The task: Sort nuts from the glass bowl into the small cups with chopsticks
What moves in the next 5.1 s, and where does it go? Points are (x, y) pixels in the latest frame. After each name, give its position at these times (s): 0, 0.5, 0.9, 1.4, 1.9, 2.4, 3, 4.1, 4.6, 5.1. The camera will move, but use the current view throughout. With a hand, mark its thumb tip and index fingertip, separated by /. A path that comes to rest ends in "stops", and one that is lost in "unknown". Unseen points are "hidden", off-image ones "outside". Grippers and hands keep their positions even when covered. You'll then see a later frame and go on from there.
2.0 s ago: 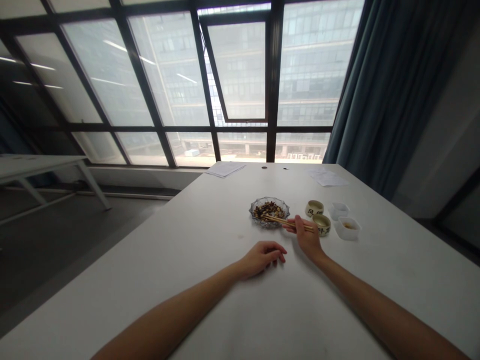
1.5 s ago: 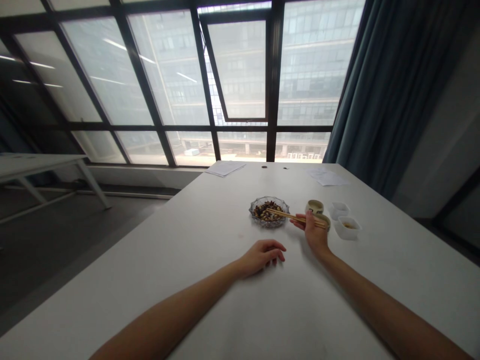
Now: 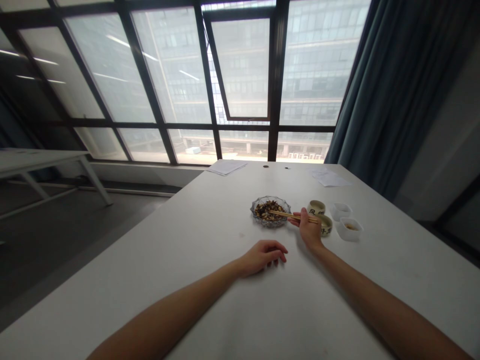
pair of wooden chopsticks: (295, 217) (294, 216) (305, 215) (354, 212) (369, 217) (372, 216) (375, 222) stops
small dark nut: hidden hidden hidden (314, 198) (327, 200) (329, 198) hidden hidden hidden hidden
right hand: (303, 206)/(294, 214) (298, 205)/(291, 214) (312, 205)/(302, 213) (371, 205)/(352, 211) (387, 208)/(367, 214) (392, 207)/(370, 214) (396, 214)/(390, 219) (393, 217)/(385, 220) stops

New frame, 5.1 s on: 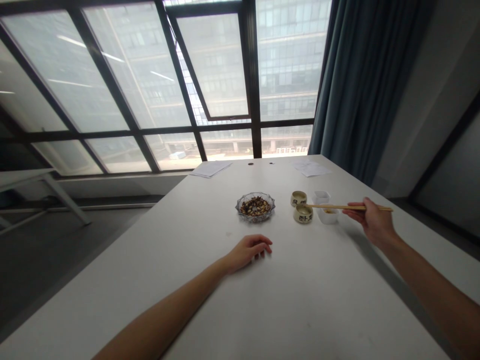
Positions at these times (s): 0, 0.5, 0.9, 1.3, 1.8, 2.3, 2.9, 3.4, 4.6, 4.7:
pair of wooden chopsticks: (347, 207) (348, 206) (305, 200) (277, 202) (274, 203) (285, 202) (348, 217) (348, 223) (277, 202) (271, 202)
right hand: (361, 199)/(353, 203) (363, 198)/(352, 204) (318, 188)/(307, 198) (279, 190)/(277, 200) (275, 193)/(273, 202) (292, 190)/(285, 200) (363, 206)/(349, 215) (362, 215)/(349, 222) (282, 193)/(278, 200) (275, 192)/(272, 200)

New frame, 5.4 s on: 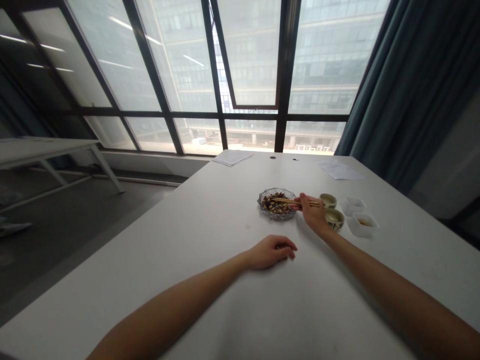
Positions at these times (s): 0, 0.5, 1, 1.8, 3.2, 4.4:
pair of wooden chopsticks: (297, 202) (300, 201) (305, 206) (299, 211) (391, 239) (386, 240)
right hand: (299, 193)/(295, 200) (308, 189)/(302, 199) (306, 200)/(301, 207) (296, 211)/(299, 221) (410, 233)/(388, 236) (396, 238)/(384, 238)

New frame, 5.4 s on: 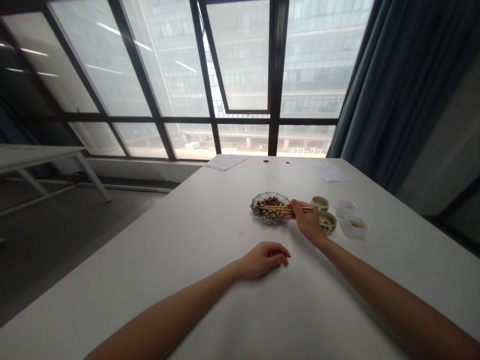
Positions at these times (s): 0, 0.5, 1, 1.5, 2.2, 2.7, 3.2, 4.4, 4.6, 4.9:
pair of wooden chopsticks: (287, 209) (287, 208) (298, 206) (370, 219) (356, 247) (355, 246) (353, 244) (355, 248) (357, 247) (358, 251)
right hand: (291, 198)/(288, 205) (291, 198)/(287, 206) (309, 195)/(301, 204) (398, 209)/(376, 219) (367, 242)/(353, 244) (368, 239)/(354, 243) (371, 235)/(356, 242) (371, 241)/(357, 246) (375, 240)/(360, 245) (375, 243)/(363, 248)

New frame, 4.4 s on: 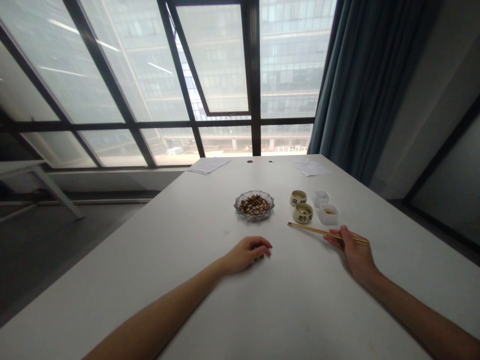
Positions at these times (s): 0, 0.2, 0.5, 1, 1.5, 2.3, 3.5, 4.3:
pair of wooden chopsticks: (329, 233) (330, 233) (331, 235) (330, 234) (328, 233) (327, 233) (342, 223) (330, 206)
right hand: (340, 225)/(331, 231) (343, 224)/(333, 230) (342, 226)/(336, 232) (345, 226)/(337, 233) (341, 225)/(334, 230) (338, 223)/(333, 230) (359, 219)/(352, 222) (346, 198)/(335, 205)

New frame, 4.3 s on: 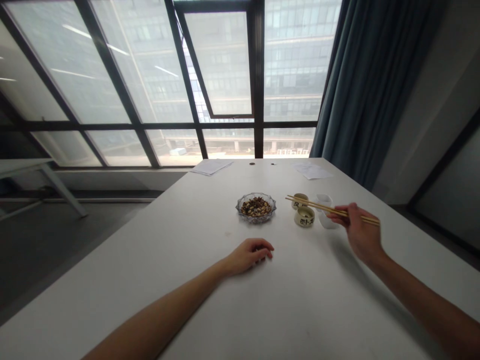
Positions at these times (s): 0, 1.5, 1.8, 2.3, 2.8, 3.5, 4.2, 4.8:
pair of wooden chopsticks: (333, 210) (295, 205) (358, 212) (387, 227) (386, 229) (362, 207) (282, 192) (267, 192)
pale round nut: hidden (269, 196) (314, 195) (335, 208) hidden hidden hidden hidden
left hand: (272, 251)/(274, 253) (272, 253)/(275, 254) (273, 253)/(275, 255) (270, 250)/(271, 252) (270, 251)/(272, 252) (287, 281)/(301, 276) (304, 278)/(319, 277) (306, 277)/(318, 277)
right hand: (349, 202)/(338, 209) (298, 199)/(293, 205) (365, 205)/(355, 208) (401, 221)/(387, 226) (399, 221)/(386, 227) (373, 199)/(360, 205) (282, 183)/(281, 193) (258, 185)/(269, 194)

